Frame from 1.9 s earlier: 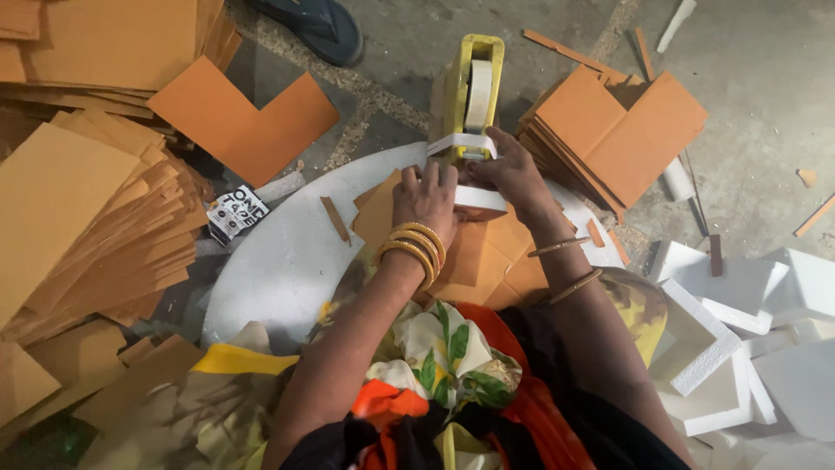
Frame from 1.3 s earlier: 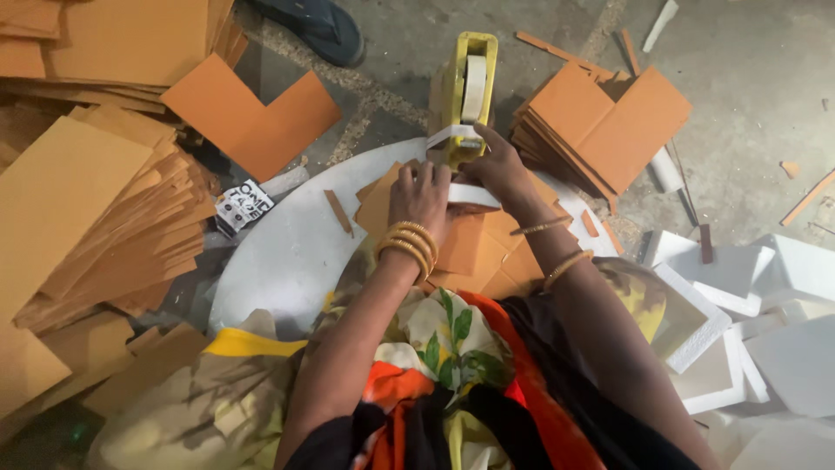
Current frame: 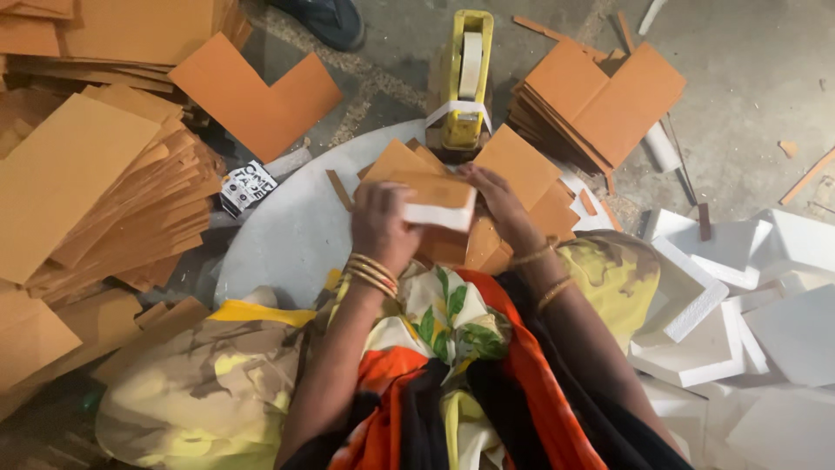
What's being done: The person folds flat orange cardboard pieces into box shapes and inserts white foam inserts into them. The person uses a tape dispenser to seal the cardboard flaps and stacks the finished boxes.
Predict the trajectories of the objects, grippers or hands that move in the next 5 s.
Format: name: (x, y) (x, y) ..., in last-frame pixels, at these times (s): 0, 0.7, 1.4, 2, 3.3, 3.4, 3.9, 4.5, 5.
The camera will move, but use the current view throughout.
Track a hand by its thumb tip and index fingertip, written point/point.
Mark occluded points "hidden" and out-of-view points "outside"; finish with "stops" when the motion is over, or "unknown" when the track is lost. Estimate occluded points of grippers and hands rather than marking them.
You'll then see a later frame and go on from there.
orange cardboard corner box with white foam insert: (434, 209) (442, 187) (449, 190) (455, 184) (457, 187) (457, 186) (458, 187) (450, 207) (452, 208)
left hand: (418, 223)/(406, 194) (441, 200)/(403, 132) (443, 178)/(431, 148) (457, 167)/(440, 140) (454, 177)/(439, 151) (455, 178)/(440, 152) (458, 177)/(442, 150) (443, 212)/(431, 178) (439, 226)/(434, 197)
right hand: (465, 169)/(455, 166) (468, 184)/(469, 152) (477, 105)/(477, 116) (469, 181)/(464, 185) (481, 137)/(487, 111) (477, 136)/(484, 110) (474, 138)/(486, 108) (468, 167)/(478, 123) (468, 176)/(481, 127)

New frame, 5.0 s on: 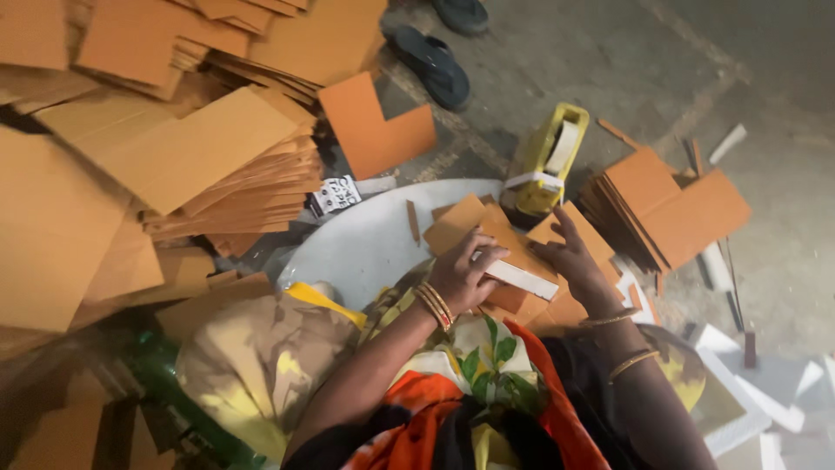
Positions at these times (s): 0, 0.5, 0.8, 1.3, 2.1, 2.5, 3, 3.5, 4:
orange cardboard corner box with white foam insert: (511, 268) (497, 236) (549, 239) (518, 270) (534, 273) (540, 262) (540, 267) (538, 281) (535, 287)
left hand: (498, 280)/(502, 252) (468, 232)/(456, 208) (467, 243)/(461, 220) (491, 253)/(488, 236) (517, 246)/(519, 231) (528, 231)/(528, 220) (534, 254)/(525, 224) (527, 280)/(520, 230) (523, 284)/(517, 243)
right hand: (532, 244)/(553, 205) (529, 255)/(525, 240) (553, 285)/(576, 241) (529, 276)/(535, 250) (561, 230)/(556, 224) (547, 264)/(575, 223) (547, 304)/(550, 265) (610, 229)/(628, 196) (545, 213)/(548, 194)

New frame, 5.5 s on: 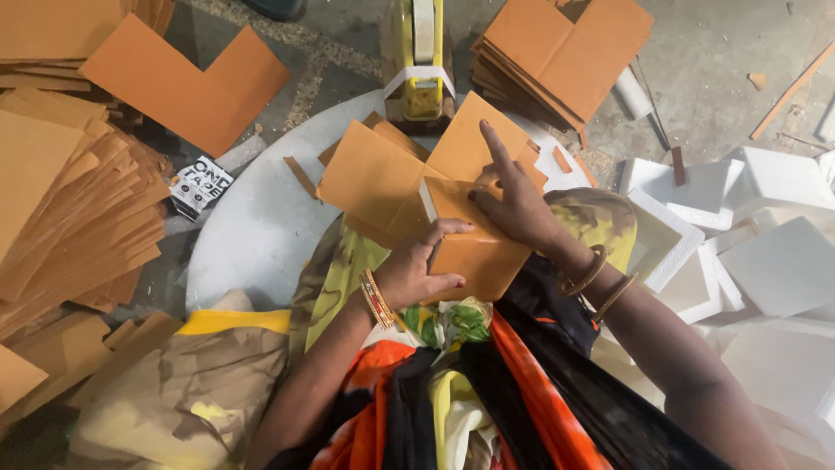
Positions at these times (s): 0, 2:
orange cardboard corner box with white foam insert: (472, 238) (546, 126)
right hand: (478, 198)/(492, 125) (582, 96)/(576, 79)

